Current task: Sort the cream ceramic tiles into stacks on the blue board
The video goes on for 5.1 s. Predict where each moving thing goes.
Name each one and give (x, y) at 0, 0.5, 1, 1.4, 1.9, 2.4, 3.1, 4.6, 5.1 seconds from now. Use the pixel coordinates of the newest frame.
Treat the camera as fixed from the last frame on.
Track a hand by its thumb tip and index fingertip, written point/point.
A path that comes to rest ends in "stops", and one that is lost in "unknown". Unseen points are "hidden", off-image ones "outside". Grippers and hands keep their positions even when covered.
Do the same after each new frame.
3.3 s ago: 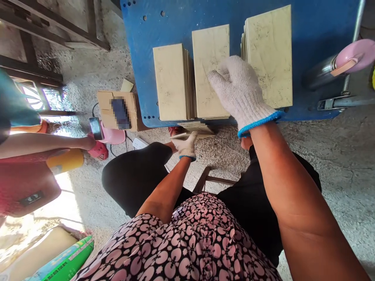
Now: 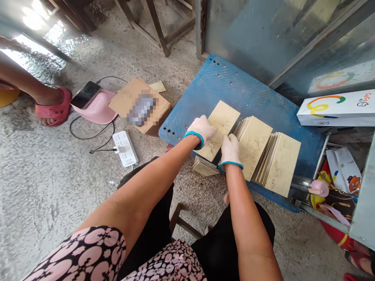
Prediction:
cream ceramic tile: hidden hidden hidden hidden hidden hidden (207, 176) (236, 141) (230, 136)

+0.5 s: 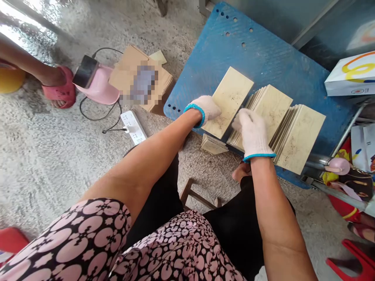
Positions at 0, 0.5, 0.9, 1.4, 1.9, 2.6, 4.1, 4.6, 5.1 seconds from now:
cream ceramic tile: hidden hidden hidden hidden hidden (214, 153) (248, 112) (241, 107) (234, 103)
right hand: (242, 112)/(235, 115) (222, 161)/(225, 157) (222, 161)/(226, 150) (221, 163)/(228, 149) (220, 165)/(227, 149) (221, 158)/(220, 157) (298, 111)/(290, 113) (277, 119)/(273, 123) (275, 125)/(269, 126)

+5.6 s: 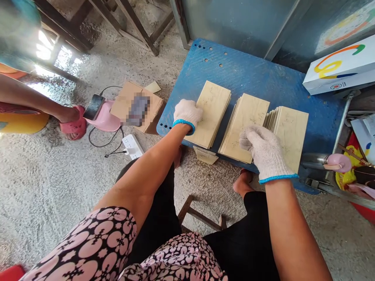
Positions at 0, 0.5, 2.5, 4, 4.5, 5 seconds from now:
cream ceramic tile: hidden hidden (218, 156) (207, 110) stops
left hand: (198, 107)/(196, 110) (209, 100)/(211, 101) (218, 123)/(216, 134) (200, 101)/(197, 106) (195, 102)/(197, 104) (209, 108)/(214, 111)
right hand: (246, 129)/(244, 130) (208, 173)/(213, 169) (255, 137)/(255, 141) (250, 130)/(245, 135) (223, 147)/(222, 151) (209, 164)/(214, 156)

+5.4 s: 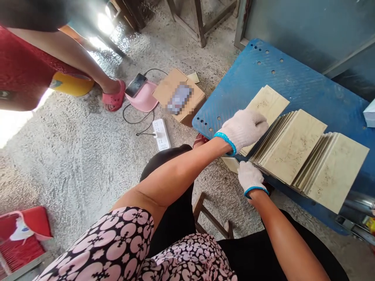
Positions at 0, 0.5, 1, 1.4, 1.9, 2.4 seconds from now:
cream ceramic tile: (231, 164) (229, 168) (257, 165) (276, 146) (260, 126) (250, 112)
left hand: (263, 126)/(263, 128) (263, 131)/(262, 133) (271, 143)/(259, 152) (268, 129)/(266, 135) unknown
right hand: (240, 168)/(242, 170) (236, 170)/(238, 172) (296, 160)/(291, 162) (337, 134)/(326, 136) (318, 147)/(313, 151) (321, 151)/(314, 153)

